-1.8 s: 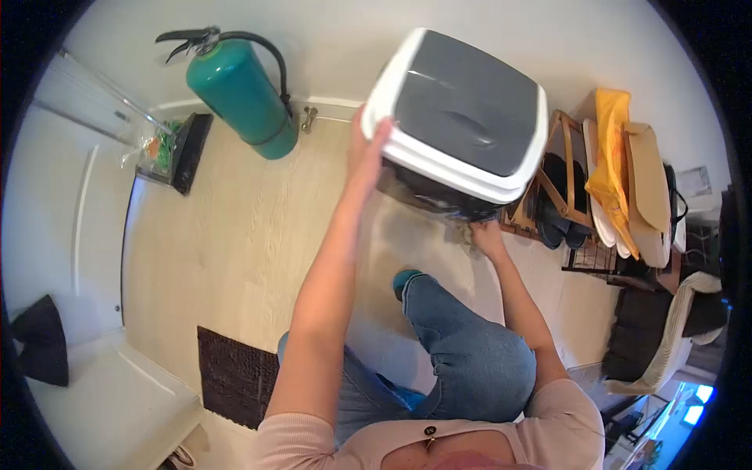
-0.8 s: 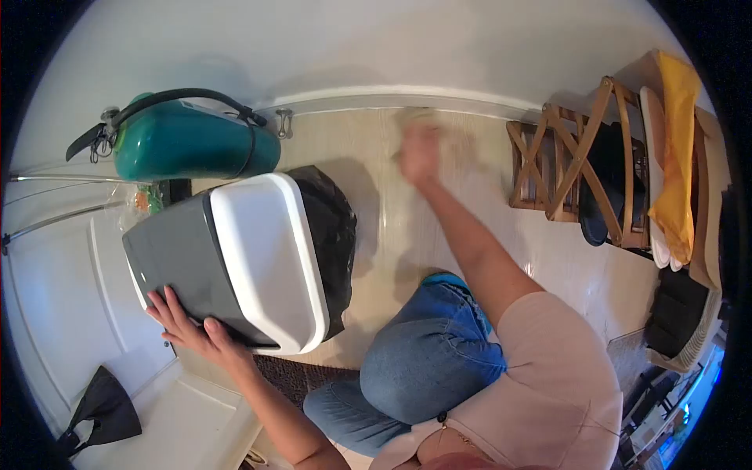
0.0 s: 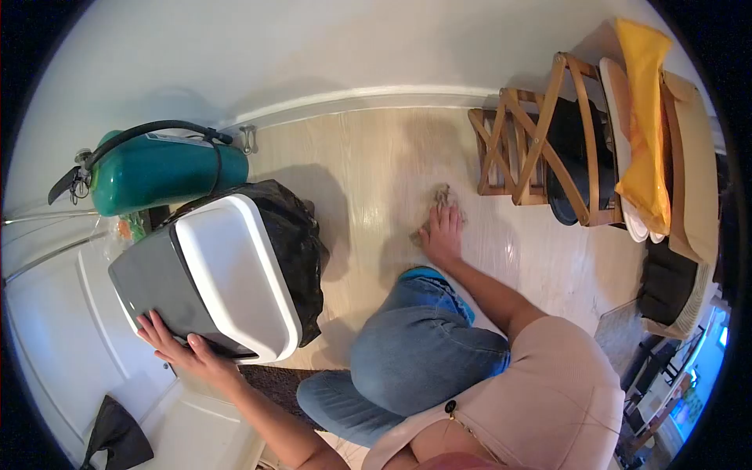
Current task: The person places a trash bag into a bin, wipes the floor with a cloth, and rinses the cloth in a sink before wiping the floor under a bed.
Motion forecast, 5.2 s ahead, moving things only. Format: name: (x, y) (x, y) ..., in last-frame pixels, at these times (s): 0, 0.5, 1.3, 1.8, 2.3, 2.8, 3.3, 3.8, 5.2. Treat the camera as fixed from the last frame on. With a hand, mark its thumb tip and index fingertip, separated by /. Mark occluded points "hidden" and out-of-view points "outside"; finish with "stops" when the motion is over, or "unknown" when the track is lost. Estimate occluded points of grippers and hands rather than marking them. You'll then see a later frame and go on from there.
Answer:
gray and white lidded trash bin with black liner: (223, 276) (284, 295) (374, 187) (433, 158) (508, 175) stops
beige cleaning cloth: (439, 211) (459, 245) (531, 277) (553, 300) (575, 326) (510, 254) (591, 267) (544, 273) (559, 349)
left hand: (187, 337)/(150, 313) (176, 354)/(143, 328) (266, 222)/(281, 192) (297, 176)/(314, 153) (363, 236)/(357, 229) (379, 296)/(362, 282) (429, 356)/(414, 333) (564, 239)/(610, 225) (620, 297)/(643, 299)
right hand: (422, 226)/(437, 200) (457, 278)/(456, 259) (509, 299)/(520, 273) (533, 361)/(540, 348) (583, 325)/(585, 315) (496, 263)/(499, 245) (589, 252)/(600, 255) (537, 285)/(549, 266) (554, 343)/(563, 342)

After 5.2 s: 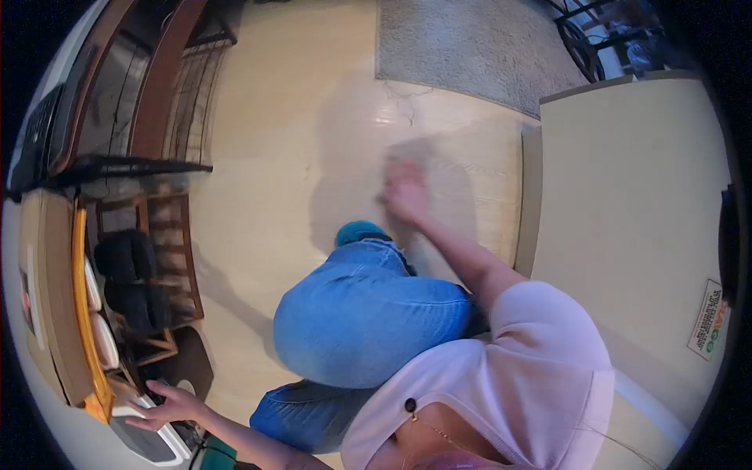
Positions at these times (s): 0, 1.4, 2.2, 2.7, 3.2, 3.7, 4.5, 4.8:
beige cleaning cloth: (402, 176) (499, 267) (441, 259) (463, 143) (315, 53) (306, 78) (248, 65) (229, 63)
left hand: (146, 377)/(125, 394) (230, 62)/(236, 43) (225, 76)/(228, 60) (338, 88)/(342, 70) (317, 72)/(310, 49) (327, 76)/(320, 62) (199, 135)/(190, 145) (237, 61)/(226, 61)
right hand: (386, 190)/(393, 167) (482, 264)/(502, 269) (422, 289)/(425, 269) (447, 135)/(440, 139) (424, 90)/(442, 84) stops

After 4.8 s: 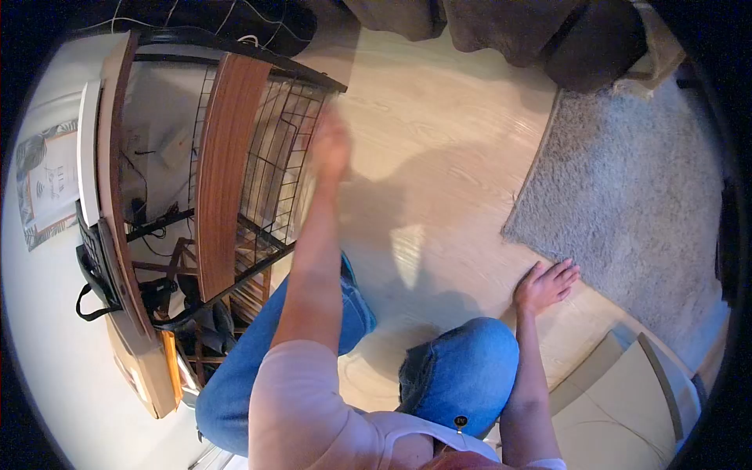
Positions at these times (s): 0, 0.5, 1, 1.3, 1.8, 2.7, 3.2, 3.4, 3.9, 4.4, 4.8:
beige cleaning cloth: (331, 123) (384, 135) (344, 69) (437, 89) (457, 212) (445, 202) (558, 312) (532, 468) outside hidden hidden
left hand: (340, 127)/(328, 115) (411, 144)/(392, 113) (377, 67)/(362, 57) (456, 74)/(447, 67) (444, 247)/(457, 225) (449, 205)/(447, 203) (607, 394)/(565, 361) outside outside unknown
right hand: (542, 262)/(571, 260) (561, 208)/(594, 209) (561, 196)/(593, 196) (561, 194)/(593, 196) (560, 196)/(592, 198) (564, 205)/(596, 200) (608, 291)/(583, 228) (578, 435)/(559, 381) outside/(426, 398) unknown

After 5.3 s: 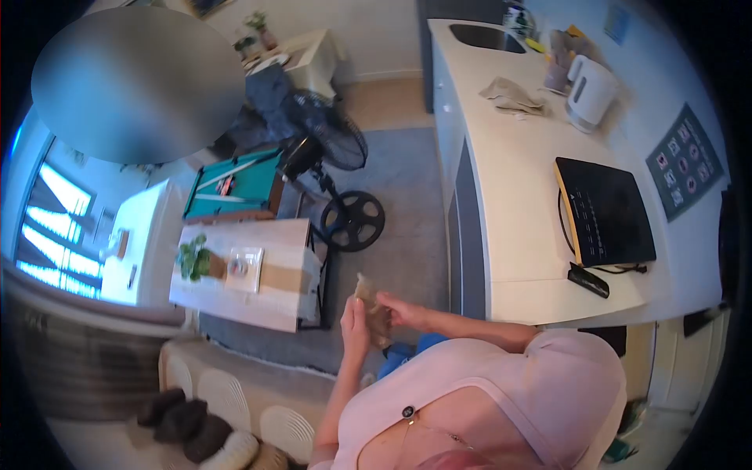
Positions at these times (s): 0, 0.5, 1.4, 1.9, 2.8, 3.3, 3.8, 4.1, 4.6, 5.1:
beige cleaning cloth: (372, 313) (413, 161) (380, 71) (380, 61) (393, 84) (401, 110) (379, 110) (428, 122) (408, 114) (375, 99)
black pedestal fan: (323, 159) (323, 159) (313, 157) (304, 148) (330, 83) hidden hidden hidden hidden hidden
left hand: (358, 301)/(367, 297) (395, 146)/(397, 143) (322, 88)/(320, 87) (319, 92)/(316, 95) (344, 80)/(344, 79) (343, 103)/(341, 102) (352, 100)/(350, 100) (347, 104)/(345, 105) (353, 107)/(351, 108) (371, 111)/(362, 106)
right hand: (379, 295)/(367, 294) (407, 165)/(411, 160) (374, 67)/(378, 69) (380, 55)/(378, 61) (399, 82)/(405, 82) (397, 108)/(403, 105) (378, 113)/(378, 109) (424, 121)/(432, 118) (404, 115)/(409, 112) (374, 101)/(374, 98)

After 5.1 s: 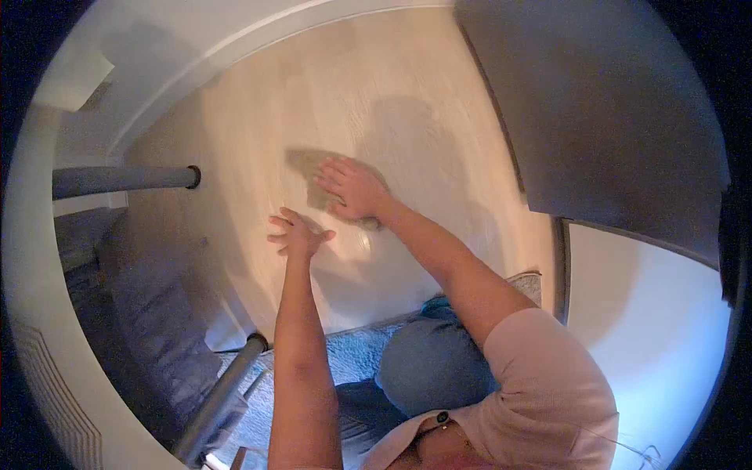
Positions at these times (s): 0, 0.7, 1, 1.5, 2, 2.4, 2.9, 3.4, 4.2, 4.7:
beige cleaning cloth: (329, 183) (359, 129) (438, 144) (427, 66) (348, 31) (265, 94) (182, 114) (280, 97) (259, 124) hidden
left hand: (331, 231)/(283, 207) (331, 234)/(282, 209) (328, 236)/(283, 211) (328, 239)/(284, 215) (331, 230)/(284, 211) (303, 88)/(265, 84) (173, 123)/(165, 131) (309, 104)/(300, 97) (289, 137)/(274, 119) (182, 215)/(173, 221)
right hand: (332, 200)/(322, 181) (354, 156)/(354, 122) (425, 137)/(455, 120) (405, 61)/(434, 35) (338, 35)/(343, 20) (335, 61)/(343, 40) (336, 56)/(346, 39) (343, 55)/(351, 36) unknown

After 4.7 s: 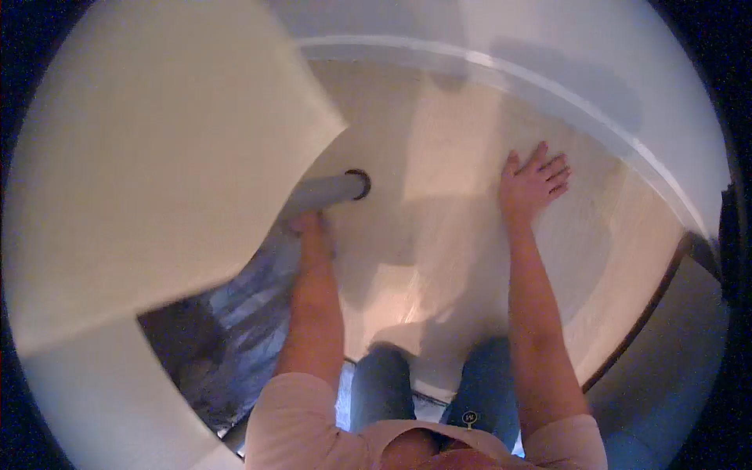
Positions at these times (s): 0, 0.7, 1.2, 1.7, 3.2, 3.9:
beige cleaning cloth: hidden hidden (400, 270) (282, 206) (420, 275) (408, 433)
left hand: (310, 194)/(295, 190) (297, 149)/(281, 138) (415, 284)/(397, 263) (290, 256)/(274, 253) (423, 290)/(419, 272) (315, 448)/(319, 443)
right hand: (517, 157)/(546, 144) (515, 155)/(547, 144) (523, 125)/(554, 116) (515, 128)/(546, 118) (537, 154)/(549, 139) (545, 346)/(578, 331)

